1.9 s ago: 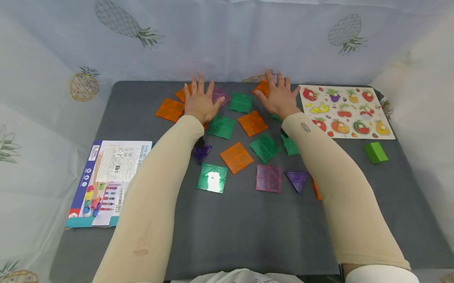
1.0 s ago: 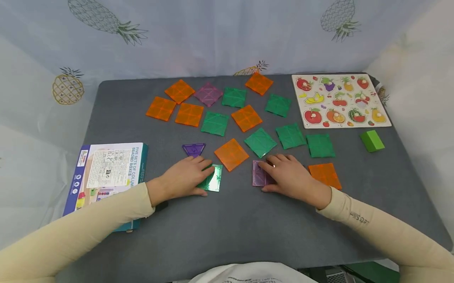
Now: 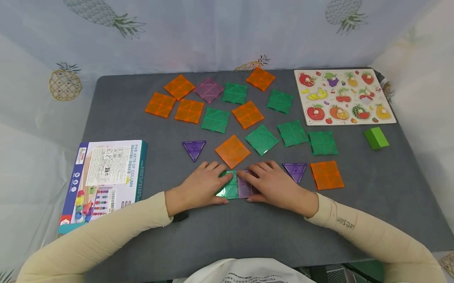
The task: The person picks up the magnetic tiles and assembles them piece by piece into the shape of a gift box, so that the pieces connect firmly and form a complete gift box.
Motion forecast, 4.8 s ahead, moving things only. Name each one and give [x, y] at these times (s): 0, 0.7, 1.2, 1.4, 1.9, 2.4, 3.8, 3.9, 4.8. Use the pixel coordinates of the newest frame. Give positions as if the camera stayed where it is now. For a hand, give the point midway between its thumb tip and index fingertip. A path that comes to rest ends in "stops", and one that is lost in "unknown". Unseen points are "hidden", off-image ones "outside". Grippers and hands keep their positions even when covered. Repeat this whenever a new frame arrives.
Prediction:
orange square magnetic tile: [233, 152] [234, 150] [223, 151] [223, 155] [223, 156] [224, 158] [220, 126] stops
green square magnetic tile: [262, 140] [260, 139] [255, 148] [253, 152] [249, 155] [248, 156] [241, 148] stops
left hand: [231, 189] [235, 151] [225, 153] [223, 156] [224, 159] [227, 165] [198, 131] [207, 126] [222, 120]
right hand: [243, 186] [256, 143] [251, 148] [249, 152] [244, 156] [242, 163] [236, 137] [240, 126] [252, 124]

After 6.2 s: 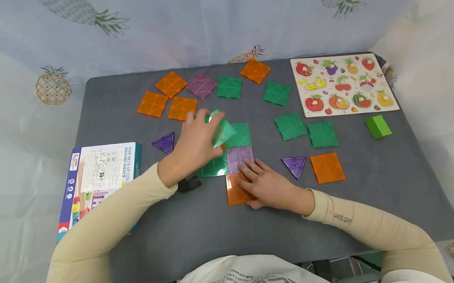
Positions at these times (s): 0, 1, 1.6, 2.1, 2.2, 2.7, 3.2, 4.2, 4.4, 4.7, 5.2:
green square magnetic tile: [214, 164] [213, 144] stops
purple square magnetic tile: [240, 160] [240, 142] stops
green square magnetic tile: [238, 134] [237, 119] stops
green square magnetic tile: [221, 129] [216, 172] [213, 168] stops
orange square magnetic tile: [240, 189] [240, 171] [240, 165] stops
orange square magnetic tile: [182, 108] [182, 108] [184, 109] [184, 112] [183, 113] [187, 133] [191, 149] [186, 142] stops
green square magnetic tile: [290, 126] [290, 126] [288, 127] [288, 127] [287, 129] [267, 143] [267, 141] [260, 134] stops
purple triangular magnetic tile: [165, 143] [165, 143] [165, 143] [165, 143] [165, 143] [165, 143] [165, 143] [165, 143] [168, 147] [170, 144] [159, 181]
left hand: [221, 131] [219, 183] [186, 120] [183, 111] [183, 112] [188, 132] [194, 150] [157, 111] [168, 130] [179, 143] [165, 158]
right hand: [243, 194] [243, 177] [283, 132] [285, 128] [283, 129] [264, 144] [262, 144] [276, 104] [271, 105] [244, 124] [263, 103]

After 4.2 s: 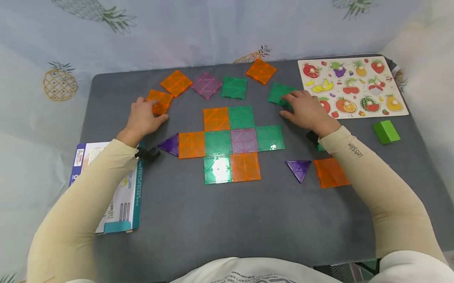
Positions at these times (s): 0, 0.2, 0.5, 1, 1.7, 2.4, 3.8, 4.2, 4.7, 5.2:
orange square magnetic tile: [159, 102] [157, 102] [157, 102] [157, 102] [160, 101] [162, 115] [188, 165] [184, 165] [190, 165] [190, 164]
green square magnetic tile: [281, 94] [281, 94] [281, 94] [281, 94] [283, 93] [277, 107] [270, 153] stops
purple triangular magnetic tile: [170, 145] [172, 147] [174, 143] [162, 179] [159, 186] stops
left hand: [162, 109] [172, 129] [182, 142] [169, 156] [157, 98] [162, 120] [190, 166] [184, 167] [188, 170] [188, 169]
right hand: [282, 105] [276, 106] [249, 125] [269, 104] [285, 97] [282, 108] [272, 160] [270, 157] [270, 158] [271, 161]

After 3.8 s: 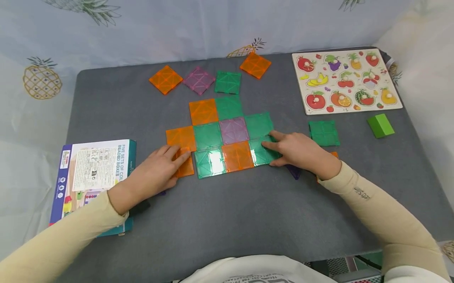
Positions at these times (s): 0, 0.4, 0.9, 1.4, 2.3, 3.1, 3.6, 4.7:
green square magnetic tile: [228, 82] [228, 82] [228, 82] [228, 82] [228, 82] [228, 82] [225, 81] [255, 168]
purple triangular magnetic tile: [294, 171] [294, 171] hidden hidden [293, 140] hidden hidden [292, 105]
left hand: [182, 166] [177, 166] [181, 169] [181, 168] [179, 171] [180, 169] [180, 169] [174, 72]
right hand: [267, 157] [265, 155] [265, 155] [266, 159] [291, 137] [254, 85] [227, 81] [253, 154]

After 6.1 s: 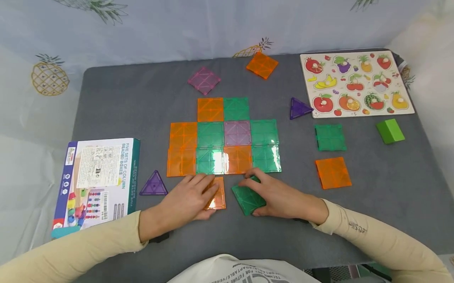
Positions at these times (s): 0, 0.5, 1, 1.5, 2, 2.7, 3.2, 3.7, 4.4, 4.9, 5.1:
orange square magnetic tile: [211, 109] [211, 109] [211, 109] [211, 109] [211, 109] [209, 110] [203, 110] [206, 119] [209, 112] stops
green square magnetic tile: [236, 108] [236, 108] [236, 108] [236, 108] [236, 108] [238, 105] [239, 104] [239, 118] [226, 110] [232, 108] [234, 108]
orange square magnetic tile: [183, 134] [183, 134] [183, 134] [183, 134] [183, 135] [186, 131] [187, 132] [190, 132] stops
orange square magnetic tile: [182, 162] [182, 162] [182, 162] [182, 162] [181, 162] [184, 160] [188, 164] [191, 165] stops
green square magnetic tile: [249, 197] [249, 194] [240, 188] [240, 188] [241, 192] stops
left hand: [216, 197] [217, 195] [219, 194] [180, 144] [167, 130] [171, 127] [186, 133] [193, 134] stops
right hand: [245, 203] [245, 202] [235, 194] [234, 191] [232, 175] [209, 104] [203, 109] [210, 139] [218, 106] [209, 106] [208, 107]

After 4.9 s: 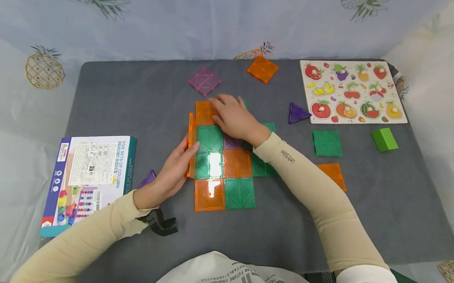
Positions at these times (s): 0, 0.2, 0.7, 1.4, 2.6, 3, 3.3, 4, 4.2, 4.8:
green square magnetic tile: [232, 110] [234, 110] [240, 108] [241, 120] stops
green square magnetic tile: [269, 127] [269, 127] [269, 127] [269, 127] [265, 136] [257, 133] stops
orange square magnetic tile: [210, 195] [210, 195] [210, 195] [210, 195] [210, 195] [210, 195] [210, 195] [209, 196] [208, 195] [210, 178]
right hand: [209, 106] [209, 107] [206, 115] [209, 136] [265, 139] [253, 144] [249, 155] [223, 207] [223, 204] [230, 165]

